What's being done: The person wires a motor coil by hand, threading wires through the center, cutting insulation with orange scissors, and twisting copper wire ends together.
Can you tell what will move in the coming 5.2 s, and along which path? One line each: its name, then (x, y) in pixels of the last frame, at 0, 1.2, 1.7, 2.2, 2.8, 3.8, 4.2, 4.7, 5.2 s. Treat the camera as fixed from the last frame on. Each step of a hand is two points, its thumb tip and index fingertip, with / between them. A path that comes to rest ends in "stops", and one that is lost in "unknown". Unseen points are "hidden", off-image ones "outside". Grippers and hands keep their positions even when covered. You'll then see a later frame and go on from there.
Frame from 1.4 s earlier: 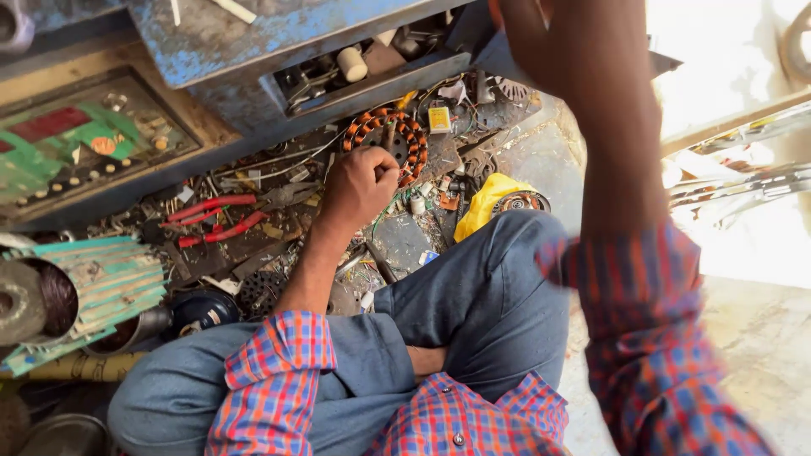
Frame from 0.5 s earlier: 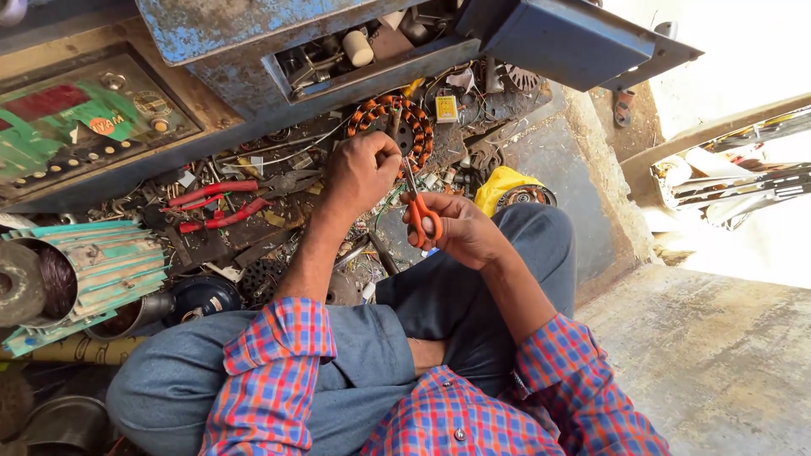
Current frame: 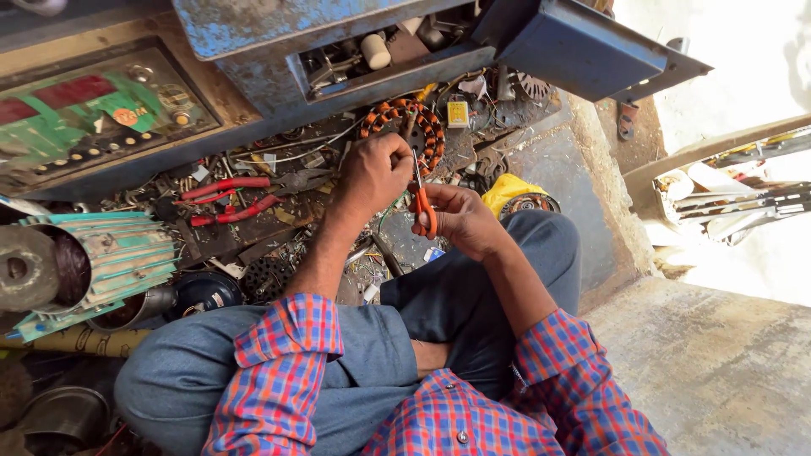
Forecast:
orange-handled scissors: (422, 203) outside outside outside outside outside hidden hidden hidden
left hand: (406, 155)/(404, 160) outside (78, 170)/(78, 180) outside (47, 362)/(49, 363) (407, 175)/(414, 177) (405, 165)/(410, 164) (403, 156)/(406, 148) (404, 157)/(408, 146)
right hand: (425, 218)/(412, 195) outside (407, 203)/(410, 195) (390, 253)/(392, 238) (397, 243)/(396, 230) (426, 167)/(419, 153) (440, 156)/(432, 149) (439, 150)/(435, 140) (435, 157)/(428, 150)

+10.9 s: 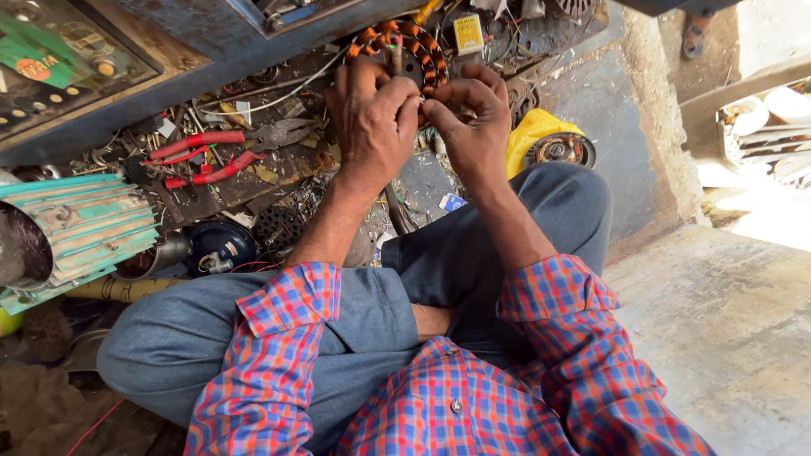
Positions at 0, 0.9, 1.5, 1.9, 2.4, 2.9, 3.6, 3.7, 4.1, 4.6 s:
left hand: (419, 101)/(413, 101) (414, 101)/(410, 93) (416, 91)/(407, 88) (410, 97)/(407, 93) (414, 101)/(411, 92) (417, 100)/(412, 99) (409, 95)/(404, 88) (410, 94)/(403, 88) (408, 102)/(401, 84) (402, 91)/(404, 86)
right hand: (429, 106)/(438, 94) (429, 104)/(426, 95) (430, 100)/(427, 94) (430, 100)/(428, 94) (427, 102)/(425, 95) (427, 100)/(444, 80) (422, 96)/(448, 81) (422, 96)/(446, 83) stops

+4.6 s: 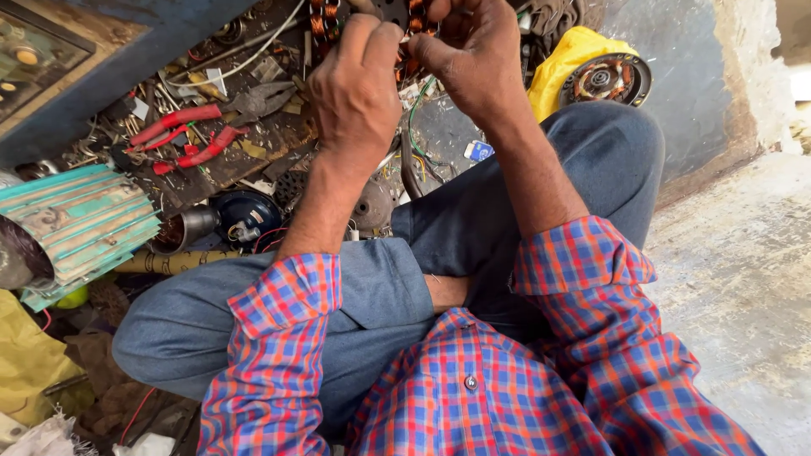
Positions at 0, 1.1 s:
right hand: (414, 38)/(437, 24) (416, 35)/(418, 27)

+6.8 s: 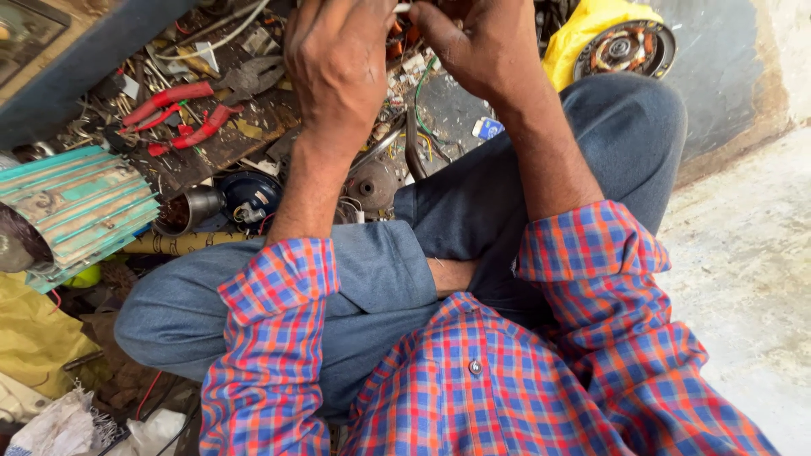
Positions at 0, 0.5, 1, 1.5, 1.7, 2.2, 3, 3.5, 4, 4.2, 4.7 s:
round copper-wound motor coil: (395, 19) (371, 4) outside stops
short white insulation sleeve: (402, 8) (397, 5) (391, 2) (391, 2) (391, 2) (391, 2) (391, 2) (391, 2) outside stops
left hand: (385, 0)/outside (362, 9)/(354, 5) (398, 61)/(395, 51) (408, 34)/(398, 37) (404, 27)/(393, 34) (387, 43)/(388, 29) (409, 42)/(419, 10) (342, 38)/outside (367, 40)/(366, 37) (364, 36)/(372, 35) (396, 29)/(388, 9)
right hand: (420, 6)/(431, 0) (393, 21)/outside (443, 26)/(467, 26) (459, 12)/(459, 0) (457, 22)/(462, 21) (447, 18)/(450, 27) (430, 17)/(435, 10) outside/(439, 5) (417, 10)/outside (390, 8)/outside (422, 17)/(426, 18)

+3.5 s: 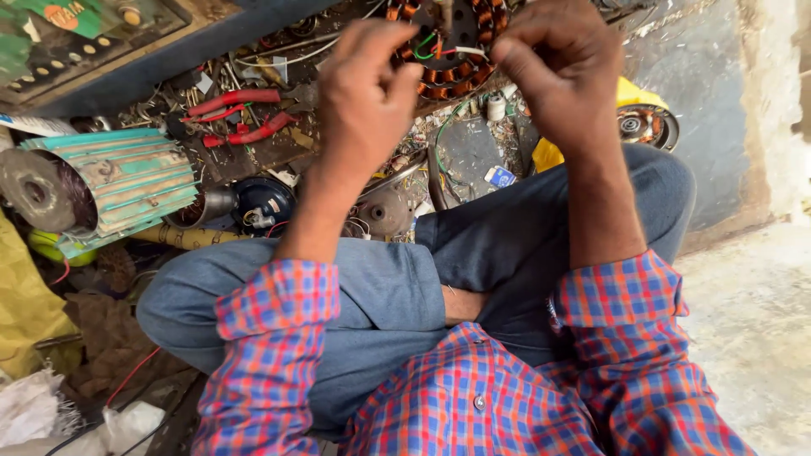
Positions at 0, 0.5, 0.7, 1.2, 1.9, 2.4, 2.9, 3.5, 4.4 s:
short white insulation sleeve: (470, 51) (467, 43) (465, 41) (463, 35) (461, 41) (462, 68) stops
short white insulation sleeve: hidden hidden hidden hidden hidden hidden hidden (429, 167) (448, 158)
left hand: (412, 63)/(408, 30) (428, 70)/(430, 67) (428, 65)/(436, 66) (456, 65)/(453, 47) (454, 57)/(454, 65) outside (223, 33)/(212, 52) (421, 172)/(419, 159) (435, 165)/(434, 153)
right hand: (497, 45)/(502, 51) (477, 52)/(476, 25) (455, 46)/(463, 33) (479, 59)/(481, 60) (477, 70)/(480, 53) (489, 45)/(503, 7) (502, 49)/(517, 16) (450, 157)/(448, 145) (451, 166)/(454, 147)

